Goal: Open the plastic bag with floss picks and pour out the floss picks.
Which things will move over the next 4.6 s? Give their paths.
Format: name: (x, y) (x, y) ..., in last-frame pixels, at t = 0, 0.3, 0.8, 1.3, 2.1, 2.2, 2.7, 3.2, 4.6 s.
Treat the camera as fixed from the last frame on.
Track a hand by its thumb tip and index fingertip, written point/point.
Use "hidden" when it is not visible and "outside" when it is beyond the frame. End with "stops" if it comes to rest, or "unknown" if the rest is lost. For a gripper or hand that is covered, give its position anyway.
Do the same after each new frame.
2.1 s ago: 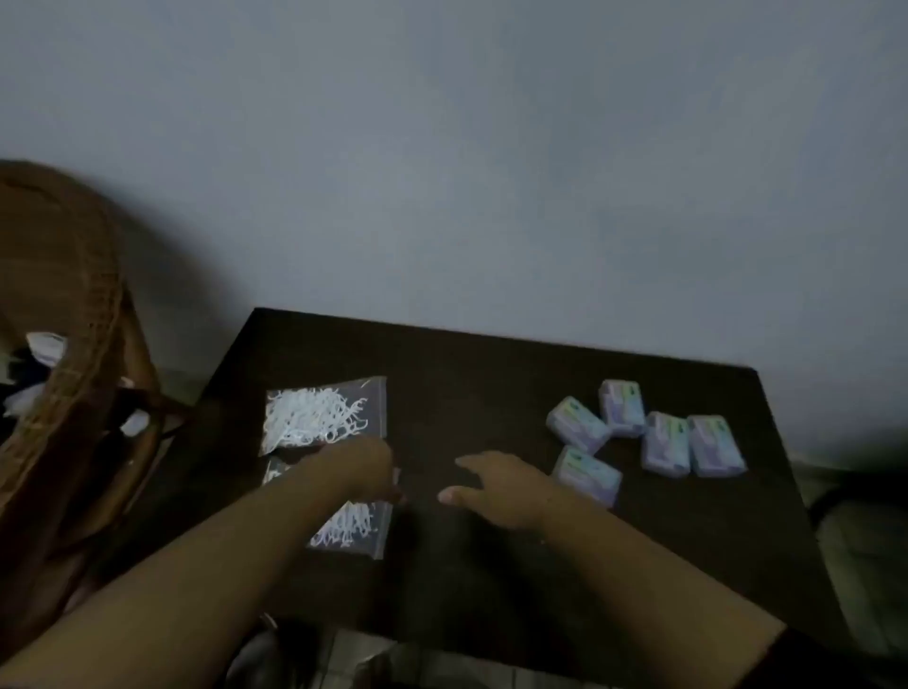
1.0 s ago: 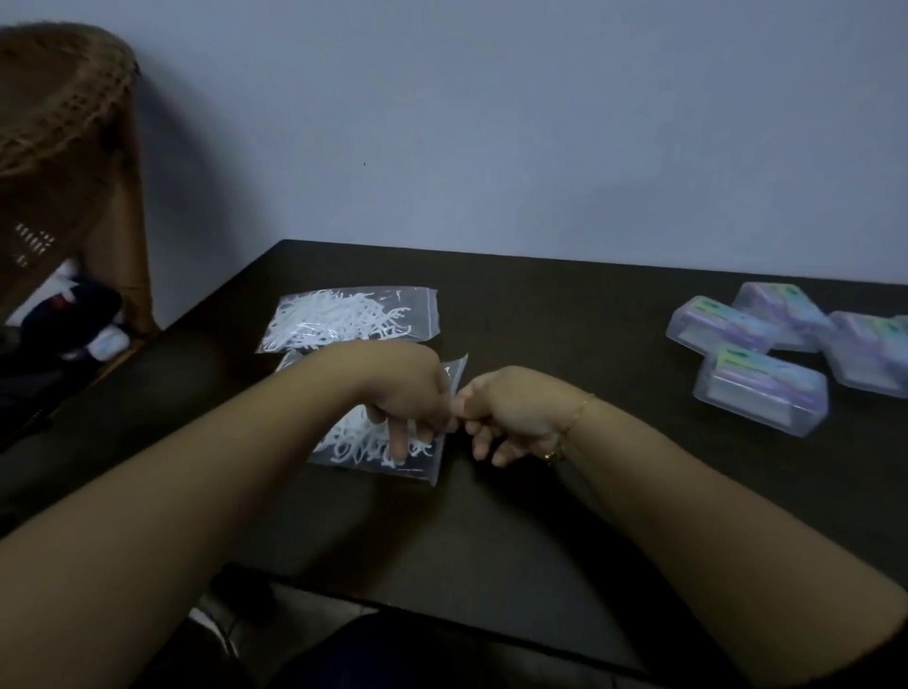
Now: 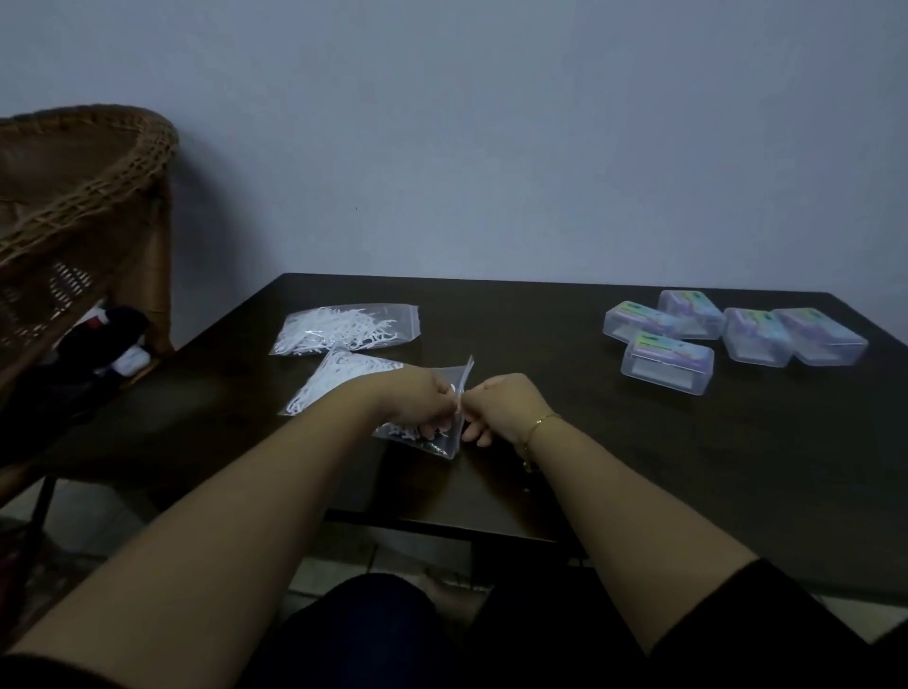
clear zip bag of floss picks: (372, 398) (374, 401) (374, 397) (381, 395) (458, 381) (460, 382) (474, 386) (482, 386) (464, 380)
left hand: (452, 400)/(446, 420) (450, 400)/(445, 422) (443, 388)/(447, 409) (452, 376)/(442, 389) (501, 342)/(492, 352) (498, 344)/(490, 355) (507, 354)/(498, 366) (522, 346)/(504, 354) (460, 389)/(472, 339)
right hand: (465, 403)/(468, 416) (468, 405)/(467, 410) (465, 403)/(468, 416) (476, 405)/(466, 395) (543, 392)/(524, 383) (542, 394)/(525, 382) (559, 402)/(537, 395) (539, 405)/(536, 387) (546, 415)/(546, 374)

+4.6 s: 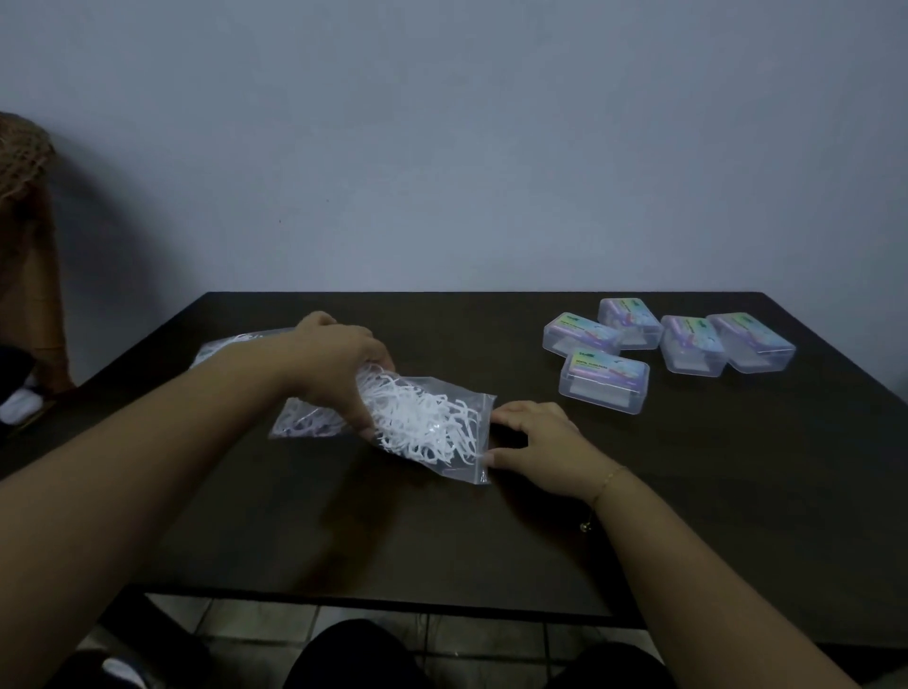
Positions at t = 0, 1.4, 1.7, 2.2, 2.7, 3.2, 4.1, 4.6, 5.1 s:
clear zip bag of floss picks: (389, 418) (384, 435) (383, 436) (382, 435) (380, 438) (379, 437) (379, 438) (380, 436) (384, 415)
pile of white floss picks: hidden hidden hidden hidden (509, 464) (533, 455) (578, 452) stops
left hand: (383, 429)/(399, 368) (366, 464)/(383, 390) (396, 455)/(405, 395) (390, 457)/(398, 404) (383, 482)/(398, 385) (368, 486)/(386, 386) (387, 480)/(396, 385) (353, 489)/(382, 378) (348, 426)/(388, 346)
right hand: (478, 450)/(481, 401) (472, 437)/(476, 412) (485, 443)/(485, 444) (465, 440)/(463, 419) (488, 436)/(483, 408) (516, 435)/(504, 423) (463, 446)/(470, 437) (474, 451)/(481, 411) (467, 476)/(470, 414)

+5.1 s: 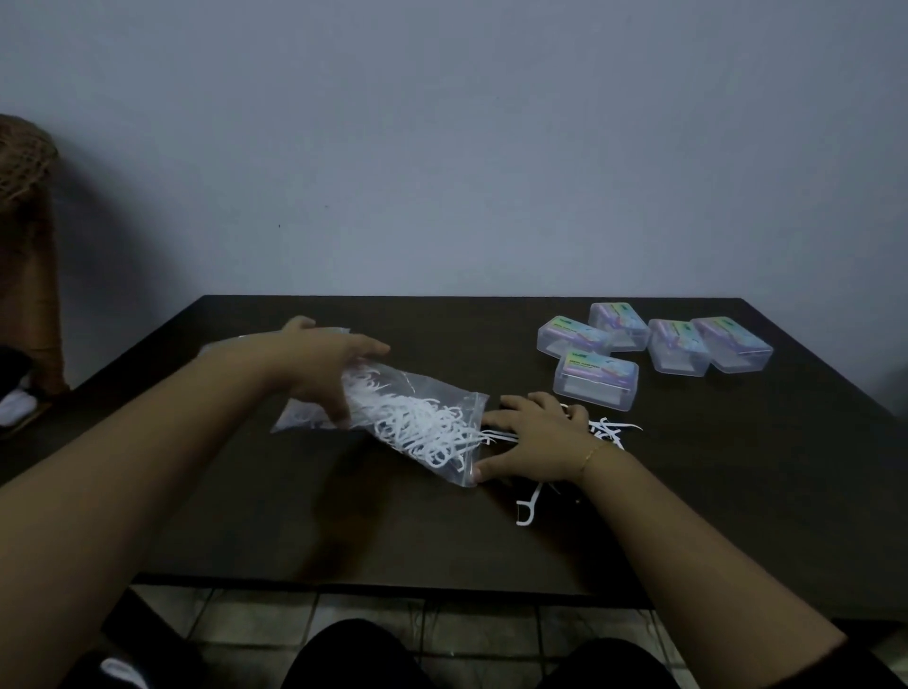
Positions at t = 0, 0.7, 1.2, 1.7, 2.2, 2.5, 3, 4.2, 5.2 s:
clear zip bag of floss picks: (387, 412) (389, 423) (396, 427) (392, 428) (386, 430) (379, 429) (381, 429) (380, 430) (368, 432)
pile of white floss picks: (575, 443) (575, 443) (575, 443) (532, 445) (529, 445) (521, 445) (556, 447) (573, 441) (573, 441)
left hand: (353, 422)/(391, 345) (345, 439)/(385, 353) (423, 447)/(427, 386) (418, 448)/(425, 386) (410, 448)/(417, 390) (403, 446)/(409, 387) (402, 449)/(409, 391) (400, 451)/(410, 394) (322, 484)/(364, 378)
right hand: (467, 470)/(469, 411) (473, 455)/(470, 410) (459, 448)/(452, 405) (481, 428)/(478, 410) (475, 432)/(468, 418) (485, 427)/(468, 406) (461, 438)/(456, 424) (445, 440)/(444, 418) (447, 461)/(453, 412)

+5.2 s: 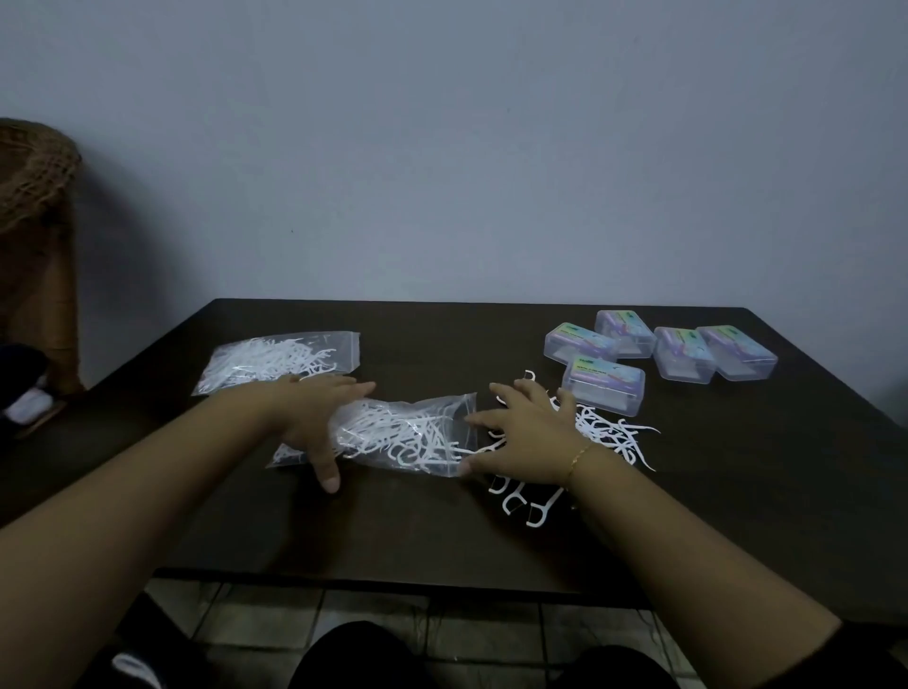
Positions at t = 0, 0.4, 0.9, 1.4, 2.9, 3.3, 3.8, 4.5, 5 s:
clear zip bag of floss picks: (379, 433) (382, 432) (390, 400) (398, 385) (384, 429) (375, 430) stops
pile of white floss picks: (579, 446) (579, 446) (579, 446) (579, 446) (579, 446) (547, 453) (577, 442) (550, 451) (578, 443)
left hand: (334, 483)/(375, 381) (326, 455)/(364, 369) (351, 393)/(397, 319) (363, 385)/(413, 298) (394, 446)/(399, 404) (377, 448)/(386, 398) (387, 442)/(396, 399) (385, 443)/(391, 399) (379, 438)/(384, 403)
right hand: (457, 463)/(462, 415) (459, 459)/(469, 420) (464, 466)/(471, 421) (465, 466)/(469, 420) (458, 443)/(465, 431) (506, 429)/(496, 413) (433, 444)/(432, 416) (470, 423)/(464, 411) (438, 436)/(447, 432)

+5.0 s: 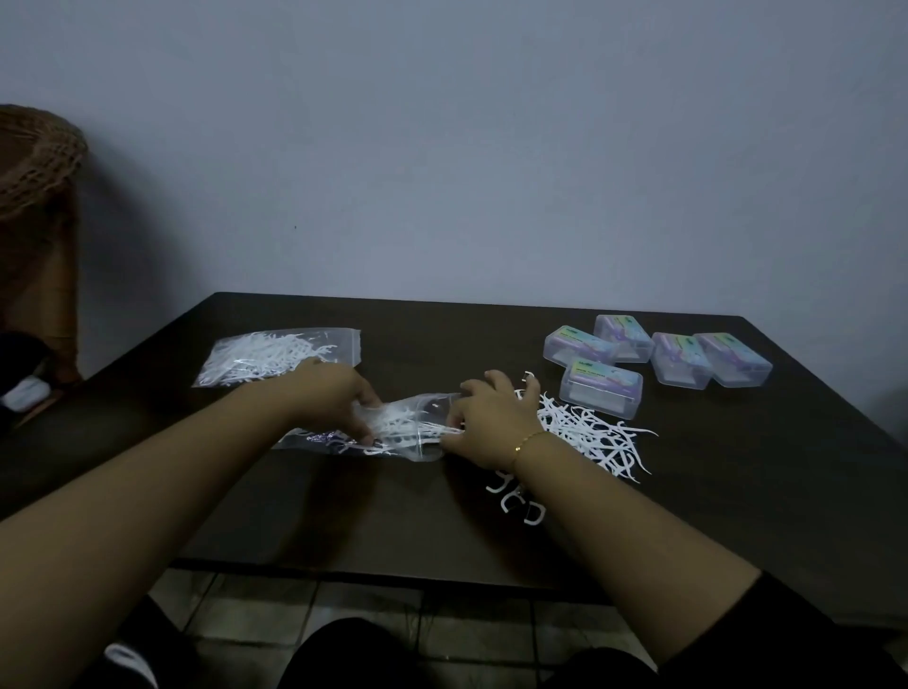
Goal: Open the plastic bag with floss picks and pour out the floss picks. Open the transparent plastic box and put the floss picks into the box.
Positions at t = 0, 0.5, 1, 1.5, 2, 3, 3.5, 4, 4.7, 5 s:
clear zip bag of floss picks: (372, 428) (368, 427) (364, 428) (361, 424) (359, 422) (333, 420) stops
pile of white floss picks: (576, 443) (550, 453) (573, 442) stops
left hand: (379, 434)/(384, 399) (376, 437)/(381, 399) (354, 452)/(374, 393) (356, 441)/(368, 393) (355, 441)/(369, 390) (572, 365)/(581, 354) (588, 388)/(577, 352) (586, 392)/(571, 350) (592, 402)/(562, 330) (592, 402)/(565, 331)
right hand: (438, 434)/(447, 430) (495, 428)/(499, 424) (419, 440)/(425, 412) (461, 429)/(458, 420) (435, 435)/(438, 421) (597, 386)/(592, 369) (609, 384)/(595, 367) (592, 390)/(589, 374) (613, 348)/(600, 348) (600, 324)/(592, 335)

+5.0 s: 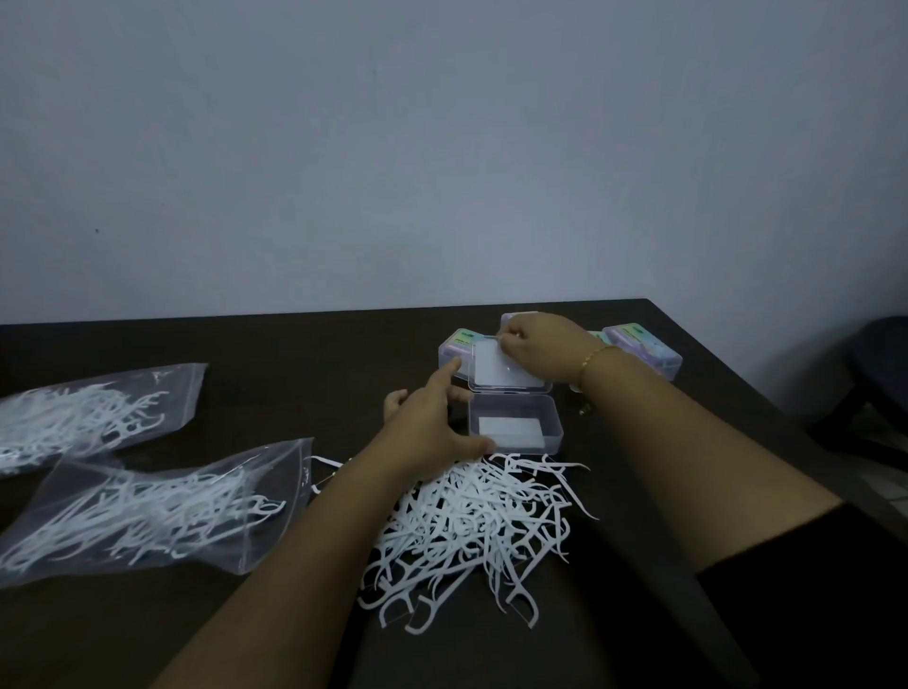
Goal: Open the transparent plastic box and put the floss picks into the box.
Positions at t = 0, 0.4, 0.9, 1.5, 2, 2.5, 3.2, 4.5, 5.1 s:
small bunch of white floss picks: hidden hidden hidden hidden hidden hidden hidden (519, 437) (507, 409)
left hand: (497, 434)/(460, 346) (493, 435)/(468, 356) (481, 419)/(455, 359) (424, 470)/(426, 453) (392, 503)/(403, 449) (418, 478)/(395, 483) (388, 482)/(392, 478) (407, 431)/(417, 340) (416, 420)/(440, 384)
right hand: (501, 334)/(495, 345) (485, 336)/(482, 330) (536, 428)/(525, 422) (540, 434)/(515, 420) (464, 462)/(504, 470) (476, 467)/(507, 481) (502, 471)/(516, 476) (533, 430)/(531, 451) (530, 396)/(524, 412)

